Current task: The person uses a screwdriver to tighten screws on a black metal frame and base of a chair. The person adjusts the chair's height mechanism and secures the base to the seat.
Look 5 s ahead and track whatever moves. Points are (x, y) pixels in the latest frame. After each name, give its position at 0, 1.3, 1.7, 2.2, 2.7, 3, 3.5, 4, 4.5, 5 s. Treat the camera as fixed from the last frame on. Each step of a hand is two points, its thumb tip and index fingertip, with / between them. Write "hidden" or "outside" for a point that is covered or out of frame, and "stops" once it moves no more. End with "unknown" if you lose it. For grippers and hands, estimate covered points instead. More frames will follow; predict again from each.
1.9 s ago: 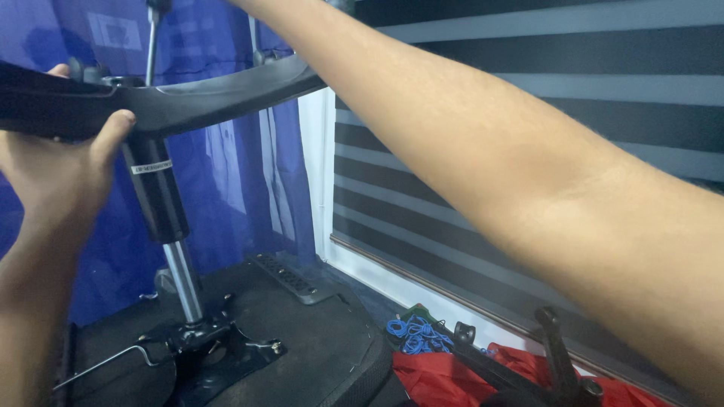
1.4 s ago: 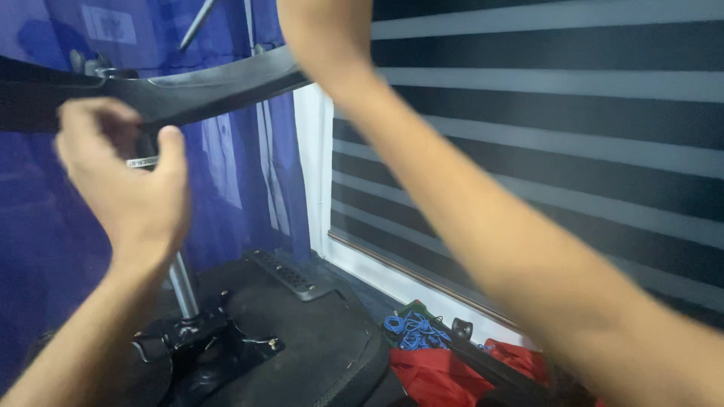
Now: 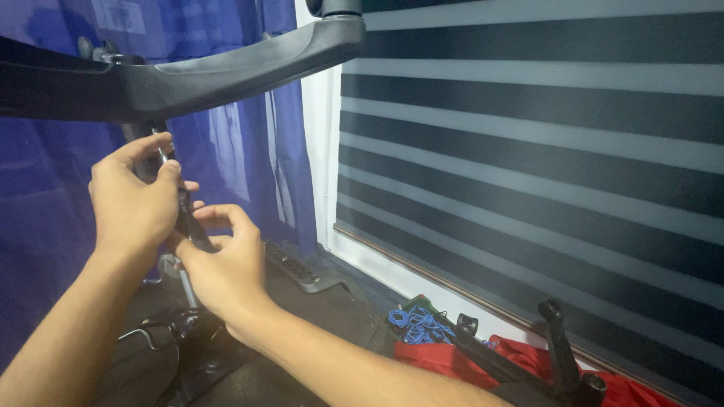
left hand: (172, 164)/(172, 140) (164, 169)/(186, 168) (164, 168)/(182, 168) (165, 172)/(177, 170) (156, 190)/(191, 186) (163, 199)/(194, 190) (162, 190)/(184, 189) (168, 184)/(188, 184) (167, 185)/(182, 185) (165, 202)/(188, 202)
right hand: (164, 234)/(194, 221) (174, 228)/(196, 230) (167, 240)/(198, 229) (184, 225)/(194, 223) (184, 228)/(190, 225) (185, 233)/(191, 231) (150, 255)/(194, 235) (162, 239)/(194, 229) (161, 257)/(193, 243) (169, 246)/(190, 234)

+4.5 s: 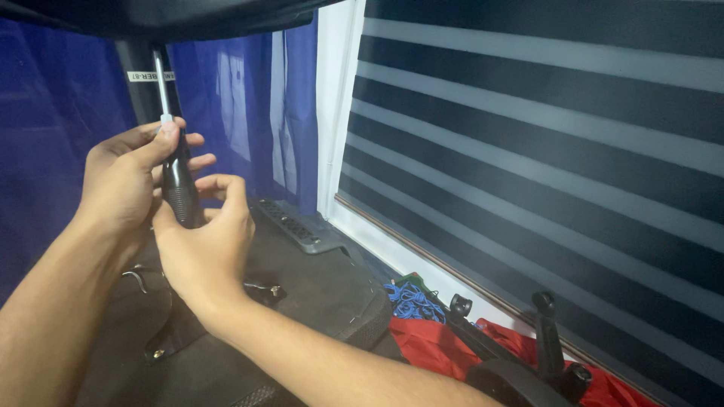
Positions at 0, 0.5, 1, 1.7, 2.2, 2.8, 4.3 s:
left hand: (168, 122)/(185, 125) (166, 141)/(191, 145) (174, 147)/(189, 151) (175, 146)/(181, 150) (180, 148)/(195, 151) (154, 141)/(184, 153) (170, 138)/(169, 138)
right hand: (160, 198)/(194, 188) (169, 189)/(191, 179) (170, 211)/(198, 192) (164, 212)/(192, 195) (196, 196)/(201, 193) (185, 198)/(201, 192) (173, 198)/(196, 193)

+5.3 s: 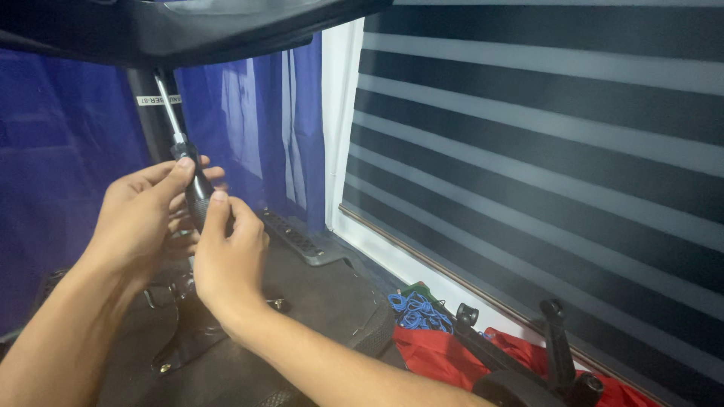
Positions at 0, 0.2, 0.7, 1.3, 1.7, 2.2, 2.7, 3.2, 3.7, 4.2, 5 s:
black-handled screwdriver: (187, 161) (185, 163) (179, 165) (173, 167) (169, 166) (175, 164) (167, 165) (160, 164) (167, 163) (171, 160) (222, 196)
left hand: (189, 160)/(213, 171) (190, 163)/(199, 172) (179, 161)/(205, 169) (171, 156)/(187, 166) (179, 159)/(184, 166) (176, 160)/(192, 169) (171, 158)/(172, 170) (174, 163)/(173, 171) (159, 154)/(183, 168) (171, 153)/(162, 158) (170, 204)/(183, 194)
right hand: (217, 193)/(200, 217) (192, 207)/(211, 206) (199, 207)/(208, 210) (176, 213)/(200, 205) (165, 221)/(201, 205) (188, 204)/(192, 208) (157, 223)/(190, 206) (149, 220)/(193, 202) (171, 208)/(192, 193) (158, 203)/(192, 187) (233, 215)/(232, 217)

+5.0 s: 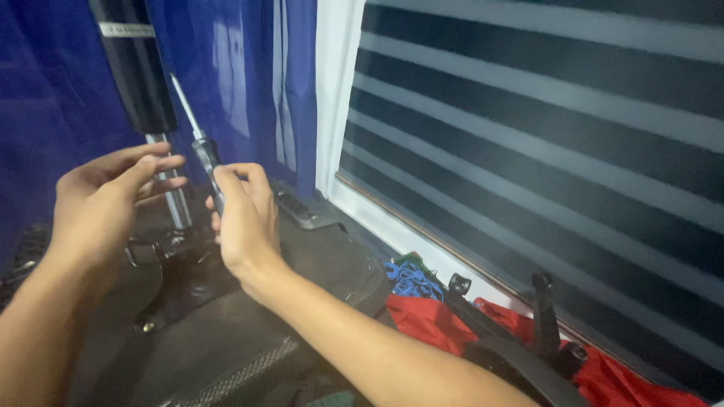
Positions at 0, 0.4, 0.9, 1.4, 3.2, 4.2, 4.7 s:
black-handled screwdriver: (207, 155) (226, 193) (252, 212) (271, 214) (255, 242) (28, 187) outside
left hand: (150, 161)/(164, 152) (194, 264)/(147, 222) (192, 279)/(178, 274) (201, 273)/(178, 281) unknown
right hand: (219, 176)/(219, 178) (228, 207)/(249, 201) (266, 205)/(270, 213) (286, 206)/(289, 217) (287, 200)/(285, 230) outside/(36, 206) outside/(1, 194)

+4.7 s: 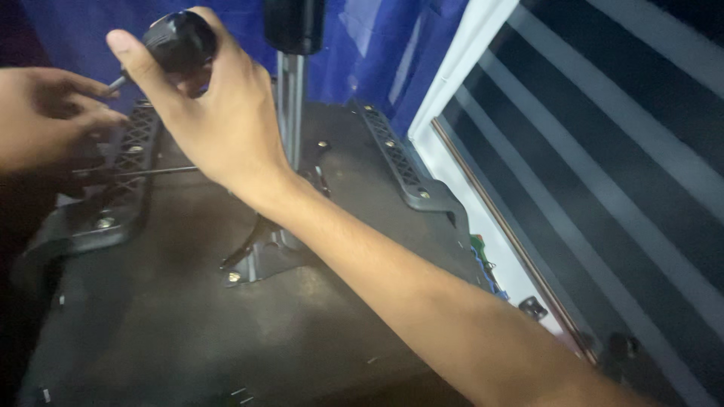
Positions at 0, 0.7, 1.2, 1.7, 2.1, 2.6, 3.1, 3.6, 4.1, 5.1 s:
black-handled screwdriver: (161, 57) (171, 15) (202, 36) (203, 48) (201, 46) (201, 49) (173, 59) (156, 48) (146, 60) (146, 66)
left hand: (116, 112)/(116, 100) (147, 136)/(139, 127) (153, 150)/(142, 142) (152, 150)/(142, 145) (147, 140)/(135, 142) (154, 152)/(145, 154) (147, 163)/(158, 153) (139, 155)/(149, 151) (147, 69)/(117, 4) (146, 16)/outside
right hand: (103, 39)/(164, 74) outside outside (204, 9)/outside (199, 7)/outside (199, 9)/outside (155, 30)/outside (132, 44)/outside (126, 34)/outside (191, 153)/(200, 161)

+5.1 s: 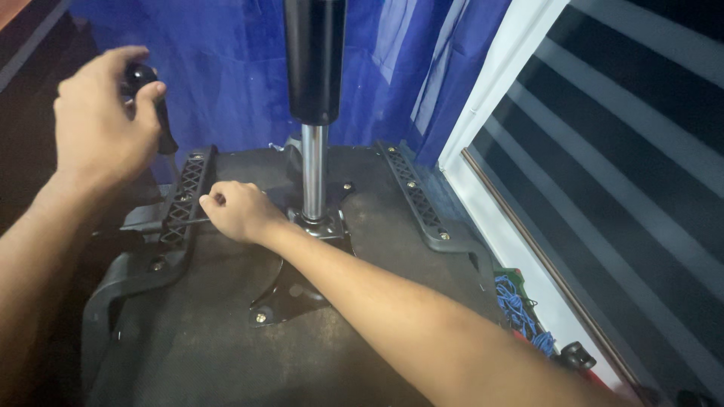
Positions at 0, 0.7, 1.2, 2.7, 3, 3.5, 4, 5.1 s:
black-handled screwdriver: (161, 127) (159, 121) (166, 104) (155, 132) (162, 134) (160, 146) (142, 138) (147, 136)
left hand: (161, 83)/(147, 60) (166, 85)/(153, 63) (175, 97)/(170, 59) (140, 109)/(114, 85) (157, 110)/(145, 90) (148, 110)/(111, 80) (126, 114)/(99, 92) (148, 106)/(117, 97)
right hand: (204, 197)/(213, 204) (203, 202)/(212, 205) (169, 74)/(164, 40) (120, 80)/(112, 64) (116, 78)/(137, 73) (130, 81)/(106, 39) (116, 99)/(80, 77) (110, 83)/(130, 79)

